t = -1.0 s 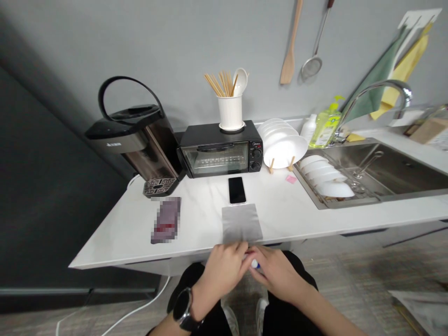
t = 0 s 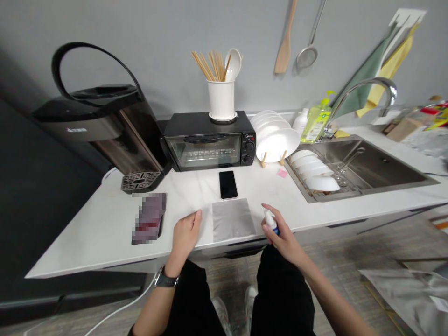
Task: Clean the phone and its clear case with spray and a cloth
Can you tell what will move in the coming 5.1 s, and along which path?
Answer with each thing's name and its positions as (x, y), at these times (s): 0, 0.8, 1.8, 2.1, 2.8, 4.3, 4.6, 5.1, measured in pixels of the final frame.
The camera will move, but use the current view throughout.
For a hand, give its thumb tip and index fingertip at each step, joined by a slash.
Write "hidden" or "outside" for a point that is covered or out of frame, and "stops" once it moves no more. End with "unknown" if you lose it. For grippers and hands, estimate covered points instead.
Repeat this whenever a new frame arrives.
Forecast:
small white spray bottle with blue label: (272, 222) hidden (265, 293) (276, 201) (268, 179) stops
black smartphone: (227, 184) (227, 184) (227, 184) (227, 184) (231, 178) (245, 255) (242, 257) (227, 251)
left hand: (200, 212)/(201, 226) (201, 213)/(201, 227) (263, 291)/(241, 288) (229, 243)/(230, 243) (236, 188)/(223, 178) (241, 264)/(232, 237) (239, 267)/(226, 239) (234, 265)/(221, 236)
right hand: (263, 224)/(260, 207) (241, 213)/(234, 207) (251, 300)/(237, 286) (271, 211)/(277, 190) (284, 218)/(284, 212) (263, 234)/(253, 232) (259, 237)/(250, 236) (258, 238)/(250, 233)

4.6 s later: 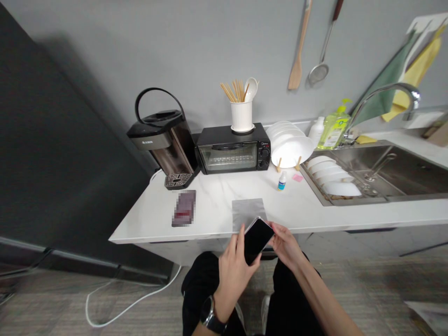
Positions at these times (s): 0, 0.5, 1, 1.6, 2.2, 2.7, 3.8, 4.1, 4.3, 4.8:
black smartphone: (256, 240) (244, 235) (247, 180) (244, 183) stops
clear phone case: (258, 239) (259, 231) (276, 230) (263, 219) (238, 213) (250, 210) (254, 212) (253, 211) (254, 214) (251, 210)
gray cleaning cloth: (248, 212) (248, 212) (248, 212) (248, 212) (272, 211) (249, 208) (245, 215) (263, 209) (259, 216) (261, 209)
left hand: (254, 252)/(243, 224) (249, 246)/(239, 223) (247, 189)/(246, 175) (254, 229)/(249, 195) (234, 226)/(229, 203) (244, 223)/(241, 198) (246, 224)/(245, 196) stops
right hand: (271, 224)/(264, 225) (269, 223)/(264, 222) (294, 220)/(291, 216) (278, 214)/(278, 211) (282, 200)/(281, 204) (241, 229)/(237, 215) (246, 230)/(243, 215) (254, 226)/(251, 213) (251, 232)/(245, 221) (251, 227)/(249, 213)

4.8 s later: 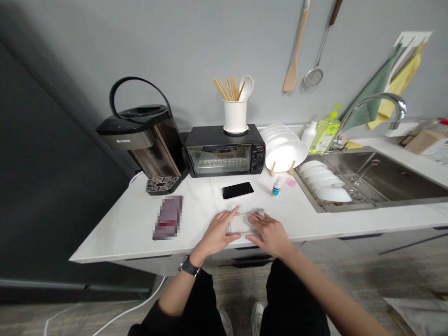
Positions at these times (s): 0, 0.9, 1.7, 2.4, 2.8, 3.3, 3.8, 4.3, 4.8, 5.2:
gray cleaning cloth: (255, 219) (241, 227) (245, 225) (244, 221) (244, 222) (249, 226) (258, 219) (241, 229) (254, 221) (240, 222)
right hand: (245, 240)/(243, 224) (239, 249)/(237, 236) (239, 250)/(236, 236) (236, 245)/(238, 226) (239, 243)/(239, 227) (242, 245)/(239, 235) (248, 237)/(245, 225) (240, 253)/(238, 233) (245, 240)/(243, 226) (241, 246)/(239, 229)

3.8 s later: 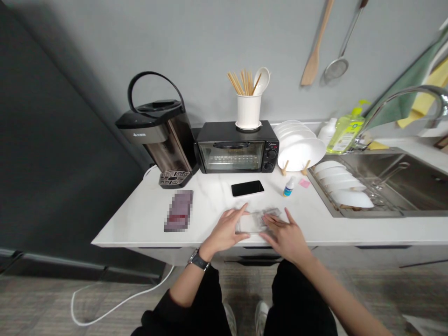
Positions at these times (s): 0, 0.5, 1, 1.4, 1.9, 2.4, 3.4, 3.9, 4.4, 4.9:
gray cleaning cloth: (269, 218) (251, 227) (264, 220) (250, 220) (265, 226) (251, 220) (252, 221) (275, 226) stops
right hand: (257, 236)/(254, 223) (249, 251)/(247, 231) (254, 239)/(253, 224) (249, 245)/(248, 227) (255, 242)/(250, 232) (253, 241)/(251, 224) (255, 246)/(253, 225) (259, 241)/(252, 231) (258, 241)/(251, 229) (260, 242)/(253, 233)

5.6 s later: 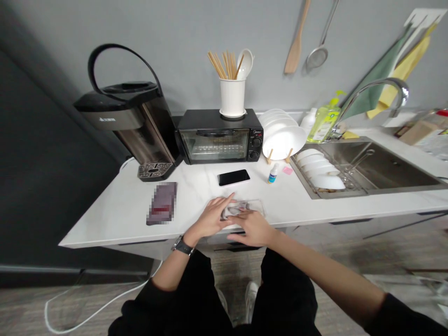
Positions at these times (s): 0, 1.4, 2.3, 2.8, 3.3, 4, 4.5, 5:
gray cleaning cloth: (235, 211) (254, 208) (252, 211) (234, 208) (241, 207) (236, 208) (239, 204) (253, 205)
right hand: (243, 229)/(240, 214) (246, 220)/(242, 212) (244, 226)/(241, 216) (237, 233)/(232, 214) (244, 229)/(237, 210) (240, 236)/(234, 216) (239, 228)/(232, 212) (247, 224)/(242, 207)

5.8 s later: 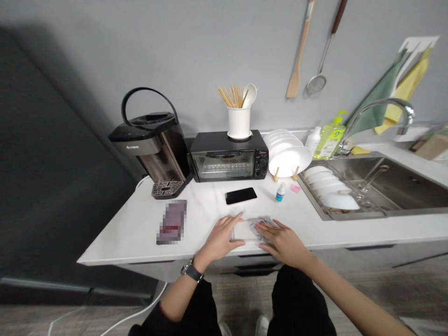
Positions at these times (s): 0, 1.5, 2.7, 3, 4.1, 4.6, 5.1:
clear phone case: (251, 229) (249, 225) (251, 228) (253, 228) (251, 225) (255, 224) (257, 217)
gray cleaning cloth: (261, 227) (246, 222) (241, 225) (261, 228) (242, 227) (269, 215) (255, 224)
left hand: (245, 243)/(244, 212) (245, 240)/(243, 210) (246, 239)/(244, 208) (247, 240)/(244, 207) (246, 239)/(245, 216) (249, 235)/(250, 231) (243, 233)/(248, 231)
right hand: (258, 247)/(251, 228) (243, 252)/(239, 232) (244, 248)/(237, 237) (253, 251)/(245, 234) (241, 239)/(236, 228) (277, 221)/(269, 215) (255, 233)/(247, 214)

